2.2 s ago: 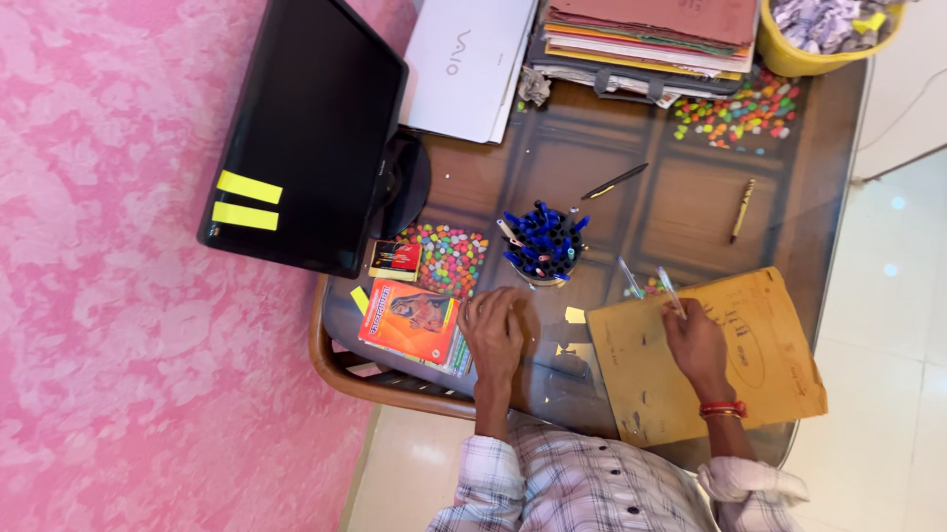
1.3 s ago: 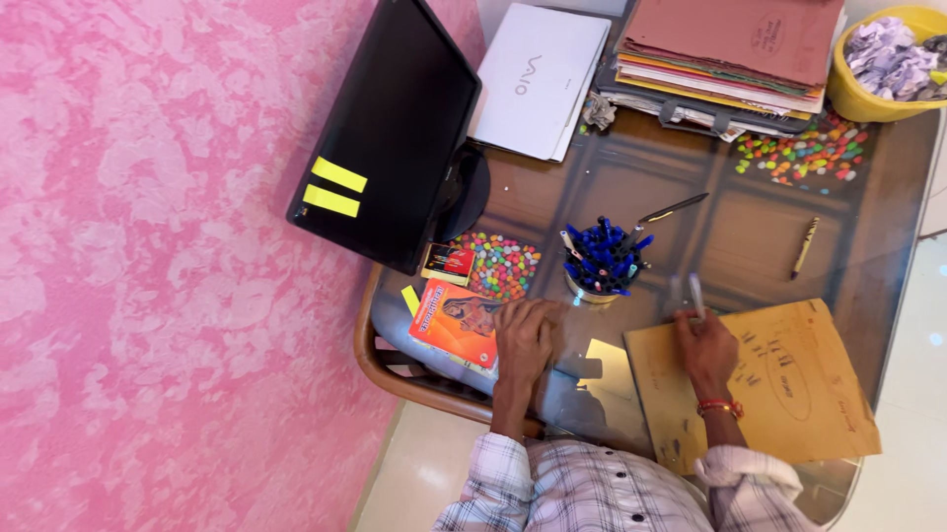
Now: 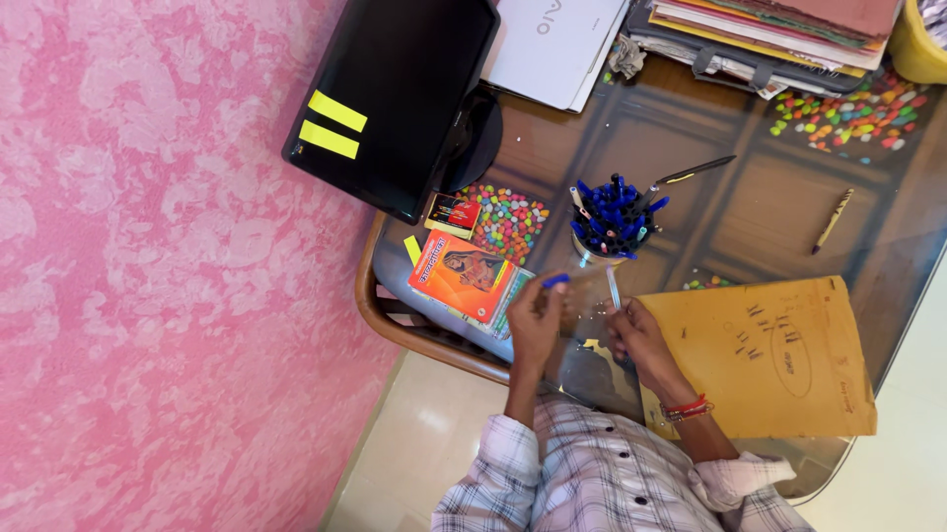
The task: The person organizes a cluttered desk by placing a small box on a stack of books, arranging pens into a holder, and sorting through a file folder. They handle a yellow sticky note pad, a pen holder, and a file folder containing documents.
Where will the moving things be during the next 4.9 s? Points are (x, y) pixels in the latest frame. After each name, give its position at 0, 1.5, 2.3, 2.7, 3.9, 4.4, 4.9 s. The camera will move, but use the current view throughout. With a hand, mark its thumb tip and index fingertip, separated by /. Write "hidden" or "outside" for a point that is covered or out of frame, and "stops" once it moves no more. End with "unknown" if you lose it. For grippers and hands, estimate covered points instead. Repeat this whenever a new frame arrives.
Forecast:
blue-capped ballpoint pens: (608, 287) (705, 269) (655, 232) (643, 226) hidden hidden hidden
left hand: (562, 286)/(561, 274) (583, 281)/(586, 265) (570, 271)/(574, 258) (567, 270)/(572, 255) (580, 323)/(588, 310) (586, 343)/(588, 333) (630, 393)/(631, 380)
right hand: (611, 312)/(607, 311) (701, 258)/(708, 255) (643, 225)/(656, 220) (642, 215)/(653, 213) (657, 313)/(659, 280) (658, 343)/(653, 320) (825, 401)/(870, 380)

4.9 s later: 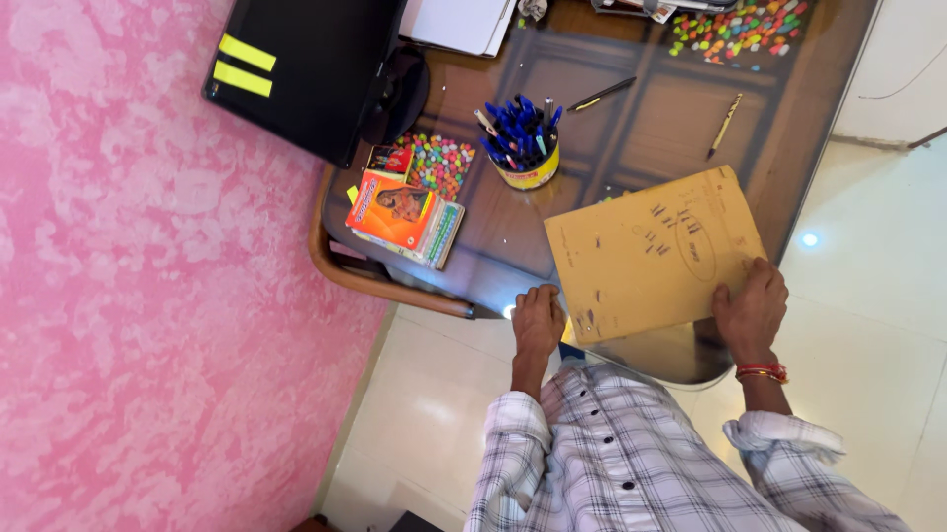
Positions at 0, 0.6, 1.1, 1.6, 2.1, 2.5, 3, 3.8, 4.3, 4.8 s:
yellow-brown file folder: (657, 256) (657, 295) (661, 277) (649, 246) (653, 228) (647, 194) (710, 143) (649, 214) (661, 202) (661, 202)
stack of printed documents: hidden hidden hidden hidden hidden hidden (710, 112) (640, 179) (651, 161) (642, 153)
left hand: (555, 303)/(556, 291) (608, 375)/(566, 352) (616, 332)/(570, 338) (588, 312)/(542, 325) (637, 300)/(614, 283) (638, 267)/(605, 247) (669, 222)/(636, 215) (674, 265)/(633, 251) (688, 232)/(649, 227) (644, 299)/(614, 317)
right hand: (723, 287)/(756, 260) (711, 343)/(731, 306) (737, 353)/(723, 337) (769, 279)/(754, 267) (738, 226)/(755, 183) (733, 174)/(728, 167) (760, 168)/(762, 166) (700, 197)/(703, 140) (715, 209)/(684, 197) (706, 210)/(682, 203)

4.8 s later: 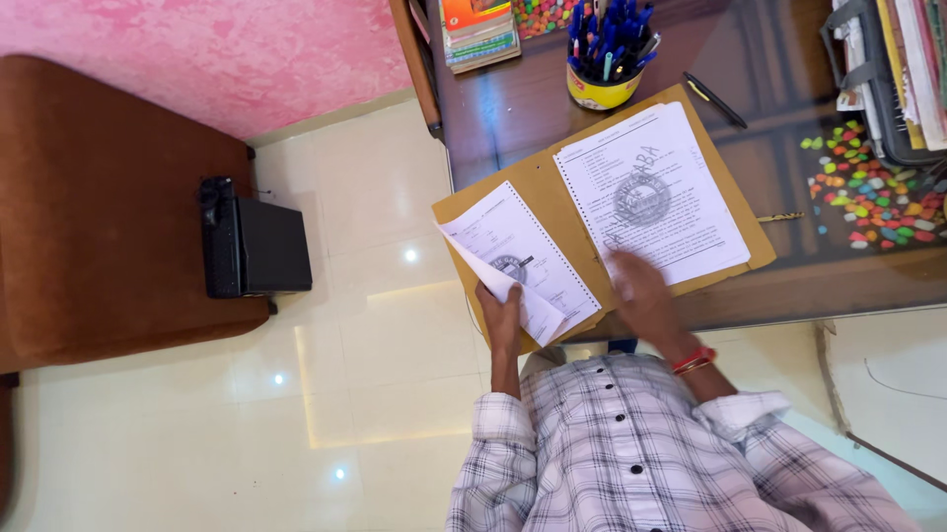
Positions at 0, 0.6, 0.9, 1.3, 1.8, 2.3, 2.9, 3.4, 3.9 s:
stack of printed documents: (644, 197) (642, 198) (633, 203) (595, 225) (586, 226) (591, 229) (579, 232) (587, 232) (591, 232)
left hand: (515, 284)/(489, 272) (513, 283)/(491, 265) (505, 281)/(465, 268) (507, 293)/(488, 287) (497, 294)/(483, 288) (500, 279)/(477, 265) (481, 294)/(462, 267) (489, 288)/(463, 265) (512, 279)/(487, 267)
right hand: (615, 281)/(610, 257) (675, 260)/(704, 230) (623, 280)/(617, 250) (576, 308)/(571, 268) (662, 265)/(719, 236) (591, 299)/(585, 295) (651, 266)/(713, 234) (670, 260)/(696, 229) (567, 337)/(559, 295)

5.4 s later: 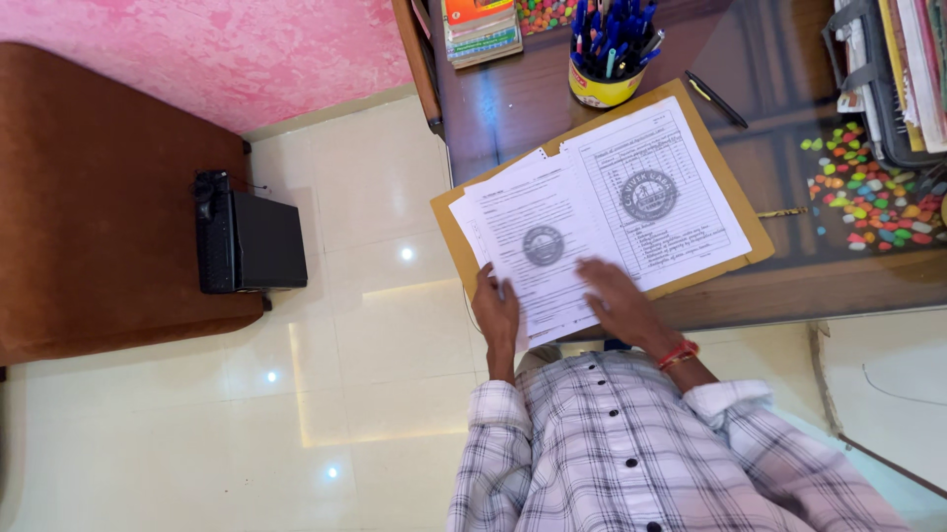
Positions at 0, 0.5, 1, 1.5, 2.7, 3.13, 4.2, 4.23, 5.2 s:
stack of printed documents: (596, 219) (589, 219) (586, 222) (586, 218) (587, 218) (583, 217) (538, 247) (538, 247) (550, 238)
left hand: (504, 282)/(491, 267) (492, 286)/(471, 270) (515, 273)/(501, 264) (484, 286)/(457, 269) (495, 286)/(474, 271) (504, 295)/(476, 272) (520, 277)/(529, 284) (518, 276)/(528, 282) (491, 302)/(465, 293)
right hand: (588, 298)/(579, 271) (666, 257)/(709, 230) (565, 331)/(553, 293) (656, 259)/(725, 229) (663, 257)/(718, 228) (666, 260)/(689, 229) (596, 293)/(602, 295) (601, 288)/(605, 294) (573, 313)/(560, 293)

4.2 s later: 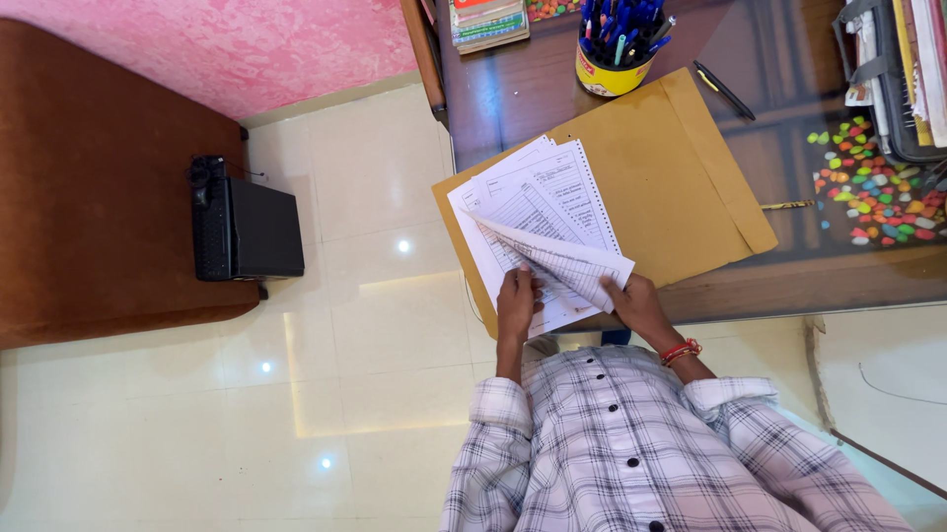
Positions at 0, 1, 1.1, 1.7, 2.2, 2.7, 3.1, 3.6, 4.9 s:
stack of printed documents: (542, 236) (554, 228) (554, 228) (534, 243) (537, 249) (539, 255) (545, 212) (549, 245) (524, 258)
left hand: (520, 265)/(530, 272) (493, 290)/(466, 281) (492, 290)/(468, 280) (491, 292)/(485, 281) (512, 284)/(491, 282) (516, 286)/(499, 278) (520, 273)/(506, 255) (523, 269)/(499, 250) (501, 280)/(482, 258)
right hand: (603, 279)/(607, 286) (574, 304)/(561, 283) (575, 294)/(564, 272) (580, 290)/(585, 239) (575, 276)/(596, 245) (581, 269)/(617, 226) (588, 253)/(595, 231) (603, 249)/(603, 237) (596, 312)/(568, 279)

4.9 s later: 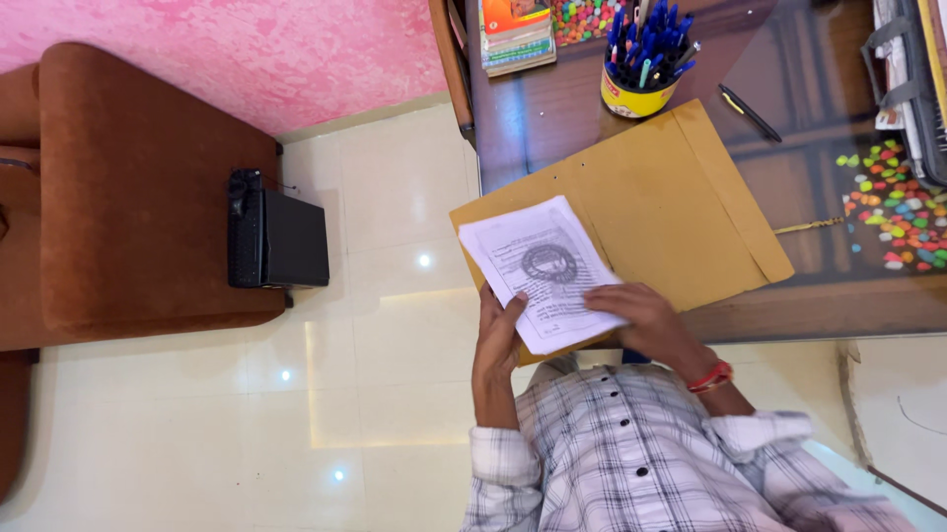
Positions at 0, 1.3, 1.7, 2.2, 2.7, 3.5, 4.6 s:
yellow-brown file folder: (618, 231) (618, 231) (618, 231) (600, 254) (611, 238) (606, 178) (596, 226)
stack of printed documents: (543, 272) (596, 254) (618, 244) (675, 210) (627, 225) hidden hidden
gold patterned pen: (811, 225) (811, 225) (811, 225) (811, 225) (811, 225) (797, 195) (763, 119)
black pen with gold clip: (750, 112) (750, 112) (750, 112) (750, 112) (750, 112) (750, 112) (722, 127)
left hand: (519, 293)/(500, 271) (561, 281)/(546, 262) (572, 296)/(547, 268) (496, 329)/(477, 319) (523, 281)/(514, 258) (592, 277)/(582, 247) (623, 296)/(593, 268)
right hand: (614, 326)/(587, 293) (656, 288)/(641, 274) (684, 290)/(683, 268) (731, 274)/(730, 259) (682, 278)/(683, 258) (770, 224)/(767, 213) (727, 169)/(736, 168)

